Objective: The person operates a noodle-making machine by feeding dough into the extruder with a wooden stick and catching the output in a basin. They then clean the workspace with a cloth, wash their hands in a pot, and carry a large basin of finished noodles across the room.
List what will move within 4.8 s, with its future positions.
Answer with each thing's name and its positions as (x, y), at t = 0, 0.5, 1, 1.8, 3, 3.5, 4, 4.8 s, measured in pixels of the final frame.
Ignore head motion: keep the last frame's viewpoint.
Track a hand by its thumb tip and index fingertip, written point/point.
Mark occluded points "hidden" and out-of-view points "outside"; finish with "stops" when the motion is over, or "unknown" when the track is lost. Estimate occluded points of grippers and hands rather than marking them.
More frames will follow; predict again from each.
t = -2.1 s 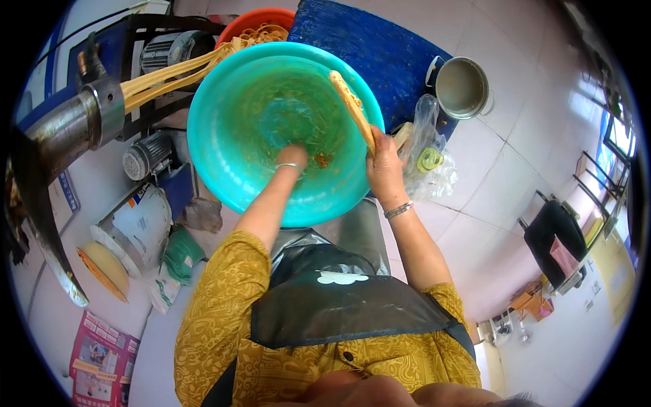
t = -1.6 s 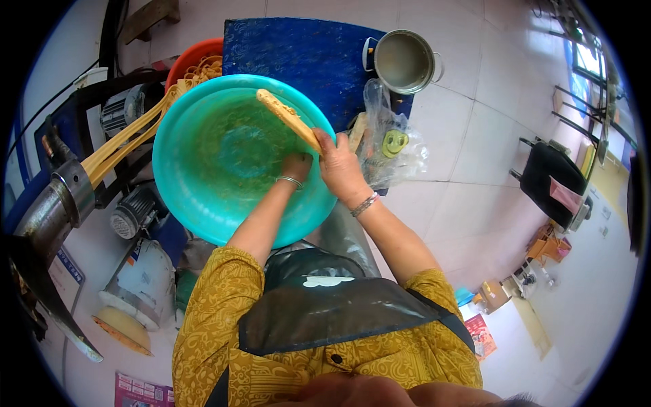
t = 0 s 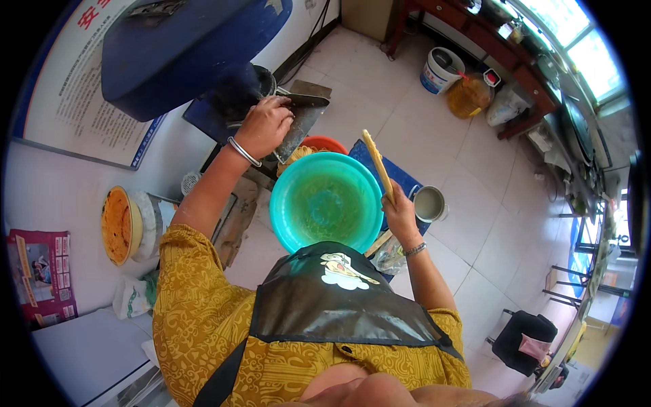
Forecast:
wooden stick: (379, 168) (306, 139) (296, 114) (292, 139) (295, 109) (306, 137) (320, 115) (287, 117)
orange dough scraps: hidden (279, 119) (282, 117) (283, 116) (294, 126) (308, 111) hidden hidden
left hand: (290, 115)/(287, 114) (245, 144)/(246, 153) (268, 143)/(269, 145) (271, 140)/(269, 146) (262, 139)/(264, 147) (289, 136)/(306, 123) (295, 136)/(312, 123) (297, 138)/(319, 135)
right hand: (385, 199)/(387, 181) (344, 152)/(333, 137) (315, 130)/(314, 118) (328, 156)/(318, 142) (321, 118)/(314, 108) (335, 145)/(320, 134) (349, 130)/(341, 117) (316, 126)/(308, 116)

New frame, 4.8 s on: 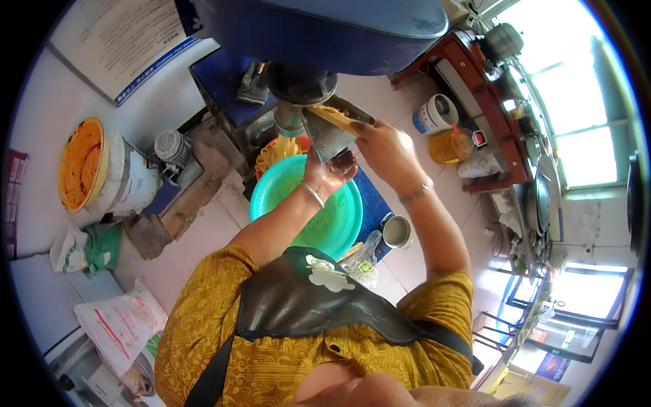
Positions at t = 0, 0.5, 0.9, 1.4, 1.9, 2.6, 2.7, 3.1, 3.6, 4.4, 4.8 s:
wooden stick: (337, 119) (387, 167) (345, 226) (338, 228) (343, 228) (369, 207) (376, 201) (347, 154) (325, 125) (368, 145) (421, 236)
left hand: (319, 138)/(342, 143) (274, 181)/(276, 184) (268, 215)/(262, 209) (314, 245)/(312, 243) (318, 250)/(315, 250) (339, 137)/(341, 133) (332, 129)/(331, 125) (208, 213)/(211, 214) (269, 204)/(271, 206) (307, 168)/(316, 173) (311, 194)/(313, 199)
right hand: (362, 139)/(356, 126) (407, 197)/(406, 177) (351, 249)/(355, 242) (342, 252)/(346, 244) (346, 250)/(349, 243) (369, 234)/(372, 226) (376, 230)/(379, 221) (369, 182)/(364, 164) (345, 153)/(343, 142) (391, 175)/(387, 152) (432, 268)/(424, 256)

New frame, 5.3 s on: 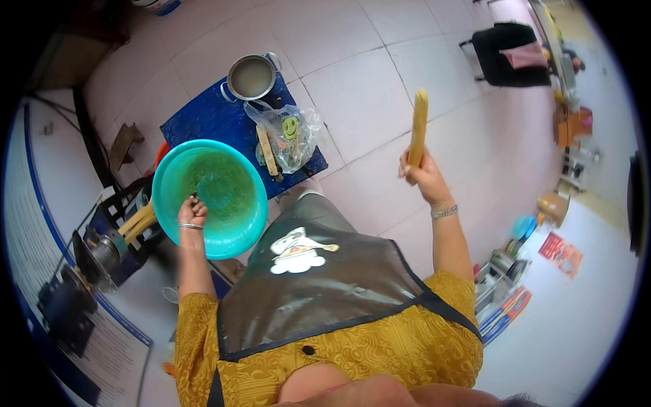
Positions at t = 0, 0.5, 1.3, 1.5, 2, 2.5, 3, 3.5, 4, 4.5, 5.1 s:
wooden stick: (418, 132) (421, 161) (433, 135) (432, 131) (423, 144) (392, 180) (302, 183) (205, 161) (107, 233) (150, 194) (111, 240)
left hand: (192, 194)/(193, 192) (267, 182)/(266, 180) (389, 164)/(388, 160) (396, 155)/(395, 154) (422, 141)/(427, 145) (356, 219)/(359, 220) (195, 281)/(190, 274) (86, 302)/(81, 291) (130, 248)/(127, 235) (124, 219)/(120, 207) (170, 228)/(173, 224)
right hand: (406, 163)/(404, 155) (416, 177)/(416, 178) (426, 139)/(427, 142) (425, 135)/(425, 138) (435, 152)/(433, 143) (402, 205)/(398, 202) (327, 202)/(321, 198) (238, 178)/(231, 174) (119, 229)/(135, 228) (165, 198)/(176, 195) (117, 233)/(120, 220)

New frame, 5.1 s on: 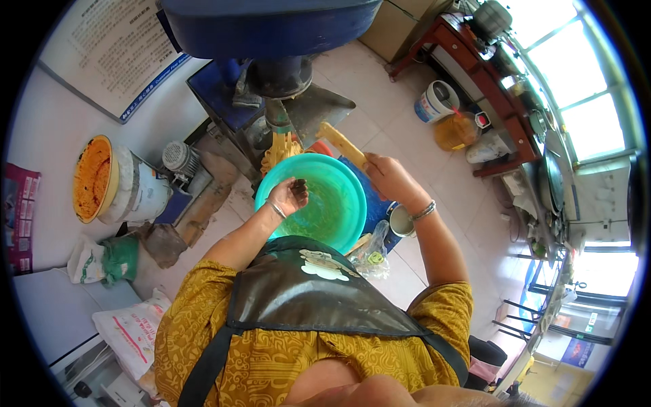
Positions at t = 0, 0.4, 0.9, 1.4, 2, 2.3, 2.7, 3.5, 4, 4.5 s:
wooden stick: (345, 147) (323, 125) (336, 123) (329, 150) (380, 177) (376, 178) (276, 191) (284, 164) (310, 123) (311, 114)
left hand: (292, 176)/(301, 181) (276, 189)/(284, 193) (269, 193)/(277, 197) (282, 125)/(295, 121) (329, 166)/(335, 158) (279, 131)/(280, 124) (222, 217)/(223, 213) (180, 233)/(183, 234) (197, 230)/(200, 231) (200, 231)/(203, 231)
right hand: (366, 165)/(361, 161) (353, 154)/(345, 131) (361, 137)/(352, 136) (362, 163)/(338, 163) (393, 197)/(380, 187) (387, 211)/(379, 193) (291, 224)/(283, 211) (277, 205)/(293, 186) (318, 155)/(320, 145) (319, 146)/(318, 144)

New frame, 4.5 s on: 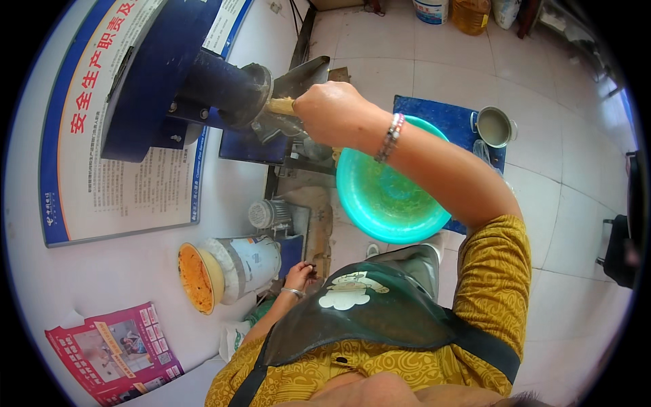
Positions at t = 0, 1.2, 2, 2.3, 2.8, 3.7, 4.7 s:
wooden stick: (285, 106) (290, 94) hidden hidden (287, 88) hidden (294, 114)
left hand: (311, 266)/(314, 264) (338, 256)/(341, 254) (333, 277)/(334, 276) (336, 281)/(338, 281) (341, 275)/(343, 274) (344, 267)/(346, 266) (350, 256)/(353, 252)
right hand: (320, 125)/(320, 123) (327, 91)/(329, 93) (318, 61)/(315, 61) (305, 67)/(298, 68) (331, 90)/(325, 91) unknown

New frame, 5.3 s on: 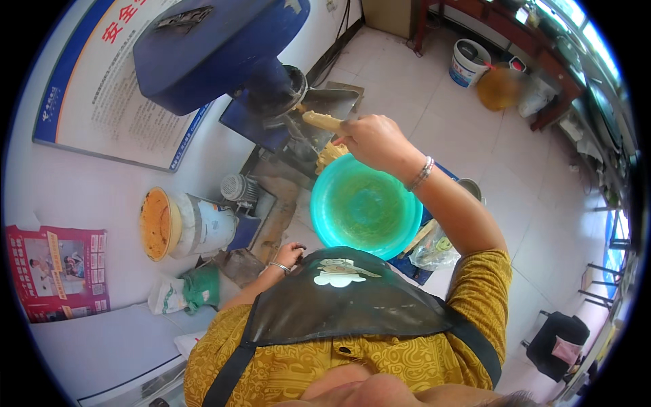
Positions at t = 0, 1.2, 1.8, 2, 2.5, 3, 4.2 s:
wooden stick: (325, 122) (412, 131) (404, 216) (401, 233) (378, 249) (363, 232) (388, 240)
turquoise plastic basin: (366, 206) (366, 206) (366, 206) (366, 206) (361, 221) (373, 226) (401, 236)
left hand: (302, 250)/(306, 248) (363, 251)/(372, 244) (453, 302)/(460, 298) (436, 290)/(441, 284) (282, 275)/(284, 273) (283, 266)/(286, 264) (319, 260)/(323, 261)
right hand: (349, 137)/(346, 133) (441, 141)/(437, 133) (426, 208)/(426, 202) (411, 231)/(412, 219) (402, 252)/(408, 250) (409, 263)/(408, 260) (463, 287)/(463, 286)

